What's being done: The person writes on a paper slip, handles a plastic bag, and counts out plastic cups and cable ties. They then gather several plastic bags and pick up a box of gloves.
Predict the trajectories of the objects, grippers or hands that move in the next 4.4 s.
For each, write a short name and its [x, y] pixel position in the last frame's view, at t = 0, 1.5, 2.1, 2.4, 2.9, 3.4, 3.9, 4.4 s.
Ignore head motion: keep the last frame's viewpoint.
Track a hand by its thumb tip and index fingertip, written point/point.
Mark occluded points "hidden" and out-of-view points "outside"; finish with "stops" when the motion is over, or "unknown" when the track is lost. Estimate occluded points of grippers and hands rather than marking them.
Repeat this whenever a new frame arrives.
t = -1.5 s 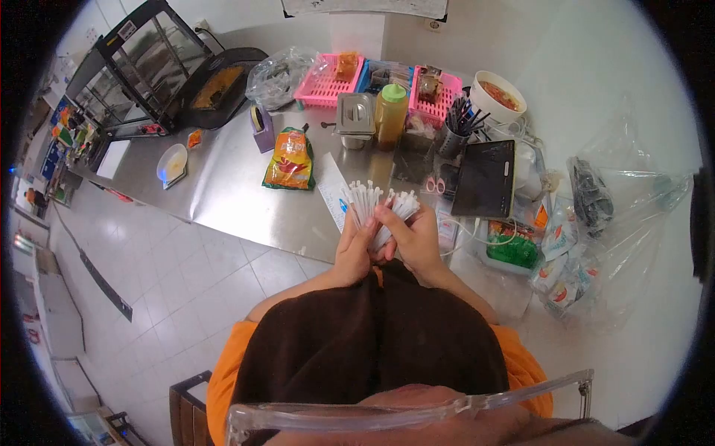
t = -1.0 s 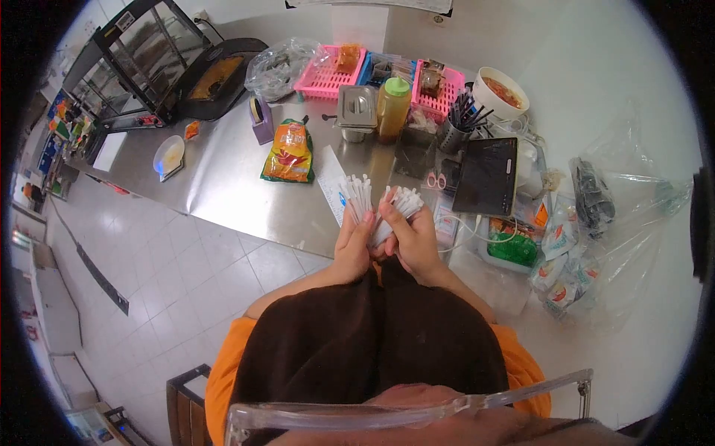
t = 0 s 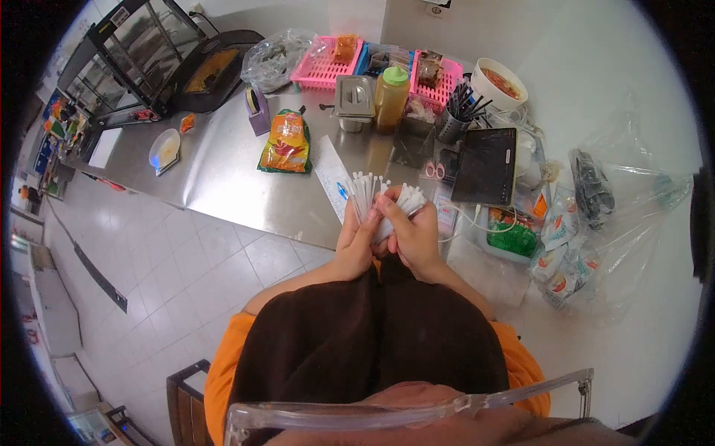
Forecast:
bunch of white plastic sticks: [364, 193] [359, 193] [356, 188] [359, 195] [341, 189] [356, 189] [365, 190] [362, 195]
bunch of white plastic sticks: [408, 202] [401, 201] [410, 187] [436, 130] hidden hidden hidden hidden
left hand: [370, 211]/[374, 190] [366, 210]/[372, 189] [363, 196]/[372, 201] [365, 205]/[369, 212] [346, 202]/[353, 204] [358, 205]/[374, 196] [366, 204]/[382, 216] [361, 209]/[375, 219]
right hand: [384, 199]/[380, 200] [377, 199]/[375, 198] [404, 179]/[396, 192] [430, 120]/[426, 123] [393, 132]/[393, 123] [368, 193]/[370, 185] [381, 198]/[388, 169] [376, 201]/[383, 179]

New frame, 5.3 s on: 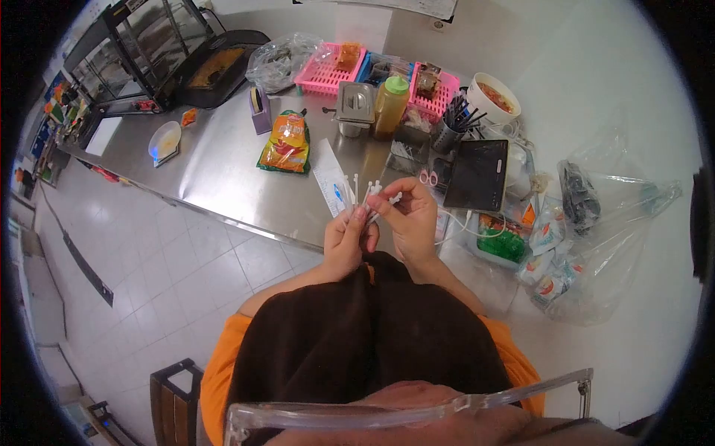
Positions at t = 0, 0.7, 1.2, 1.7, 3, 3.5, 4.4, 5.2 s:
bunch of white plastic sticks: [364, 197] [370, 192] [369, 189] [369, 192] [377, 189] [379, 189] [386, 189] [393, 191]
left hand: [357, 209]/[377, 211] [364, 204]/[380, 206] [363, 202]/[380, 204] [364, 203]/[380, 209] stops
right hand: [375, 201]/[387, 195] [385, 193]/[389, 175] [382, 191]/[385, 172] [382, 192]/[382, 184] [382, 191]/[391, 183] [383, 185]/[382, 176] [374, 187]/[374, 186] [380, 182]/[376, 188]

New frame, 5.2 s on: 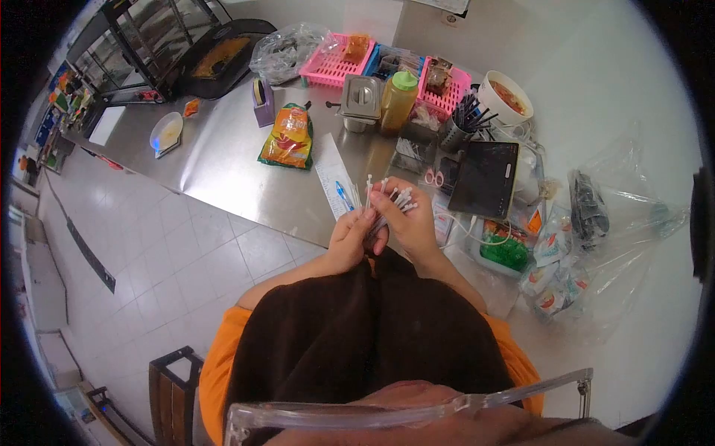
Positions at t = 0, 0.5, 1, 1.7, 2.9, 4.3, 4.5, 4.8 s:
blue ballpoint pen: [343, 194] [343, 194] [343, 194] [343, 194] [343, 194] [354, 204] stops
left hand: [367, 209]/[383, 223] [368, 208]/[384, 220] [369, 208]/[384, 220] [378, 208]/[385, 223] [331, 215]/[322, 188] [326, 209]/[325, 190] stops
right hand: [378, 192]/[374, 198] [378, 201]/[381, 197] [374, 198]/[385, 201] [374, 188]/[371, 194] [373, 182]/[376, 176] [341, 205]/[344, 201] stops

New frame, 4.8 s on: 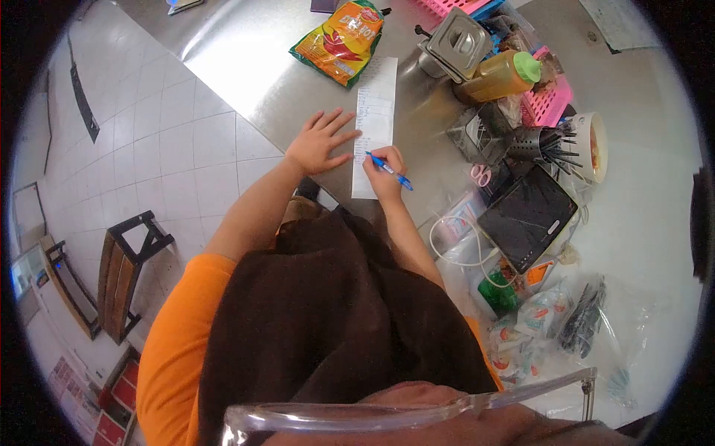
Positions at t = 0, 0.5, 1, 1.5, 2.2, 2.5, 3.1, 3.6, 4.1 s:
blue ballpoint pen: [388, 169] [388, 168] [387, 169] [406, 153] [362, 148] stops
bundle of translucent plastic gloves with bag: hidden hidden hidden hidden [585, 240] [585, 240] [572, 195] [574, 212] [576, 207]
left hand: [350, 155]/[359, 131] [349, 155]/[360, 131] [349, 155]/[359, 131] [349, 156]/[360, 132] [354, 166]/[363, 142] [356, 166]/[365, 142] [346, 152]/[356, 130] [335, 138]/[342, 127] [344, 138]/[355, 127]
right hand: [370, 158]/[377, 156] [370, 158]/[376, 157] [370, 157]/[377, 157] [378, 154]/[384, 153] [586, 257]/[584, 255] [571, 247]/[570, 245] [559, 214]/[568, 205] [577, 208]/[580, 208] [570, 212]/[577, 206]

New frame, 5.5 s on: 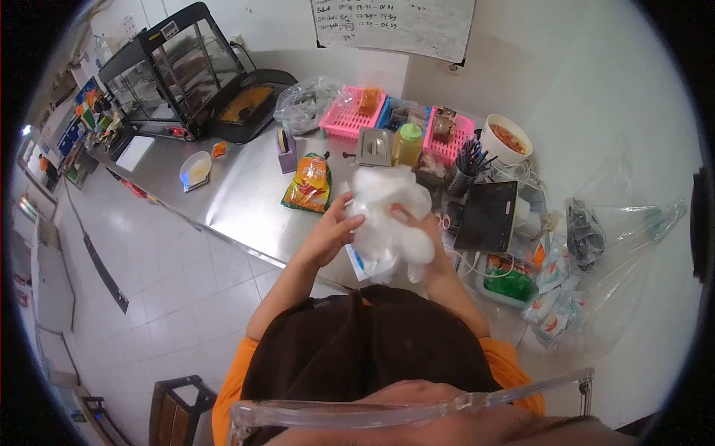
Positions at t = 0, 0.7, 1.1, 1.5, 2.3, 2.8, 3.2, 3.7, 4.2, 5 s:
bundle of translucent plastic gloves with bag: [389, 217] [373, 232] [375, 234] [375, 221] [372, 221] [370, 221] [376, 235] [373, 241] [374, 243] [377, 254]
left hand: [361, 217]/[359, 196] [354, 245]/[352, 219] [344, 229]/[341, 208] [341, 214]/[340, 200] [325, 211]/[340, 205] [314, 223]/[318, 188] [343, 224]/[350, 193] [322, 164]/[327, 167] [307, 161]/[313, 162] [341, 194]/[344, 173]
right hand: [399, 210]/[399, 197] [385, 231]/[393, 208] [411, 207]/[404, 198] [426, 211]/[411, 203] [402, 230]/[391, 222] [403, 224]/[393, 217] [393, 235]/[394, 212] [397, 247]/[395, 221] [399, 247]/[398, 223] [407, 251]/[405, 223]

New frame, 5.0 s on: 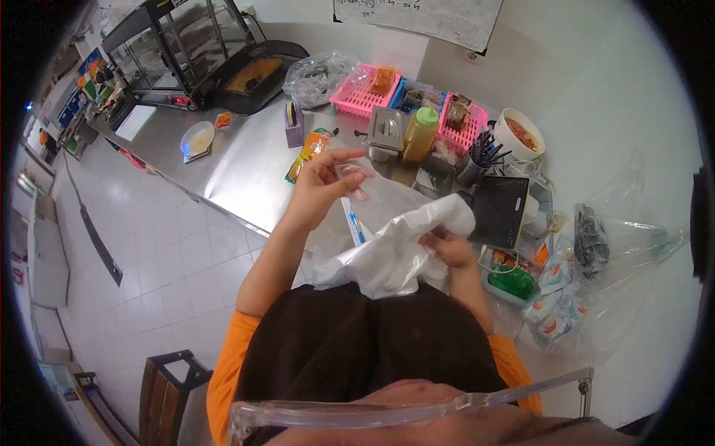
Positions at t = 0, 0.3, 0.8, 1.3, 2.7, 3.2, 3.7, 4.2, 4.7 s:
bundle of translucent plastic gloves with bag: [393, 243] [394, 246] [388, 249] [382, 247] [445, 274] [465, 323] [463, 321] [471, 310] [481, 272]
left hand: [360, 177]/[364, 154] [330, 155]/[330, 139] [252, 188]/[302, 165] [342, 197]/[352, 185] [417, 181]/[424, 176] [447, 152]/[448, 149] [452, 149]/[450, 147] [468, 193]/[471, 173] [476, 227]/[482, 224]
right hand: [420, 240]/[419, 211] [418, 244]/[416, 216] [419, 252]/[411, 231] [420, 254]/[404, 231] [469, 284]/[471, 271] [479, 340]/[480, 334] [478, 335]/[477, 330] [487, 324]/[486, 318] [498, 284]/[502, 272]

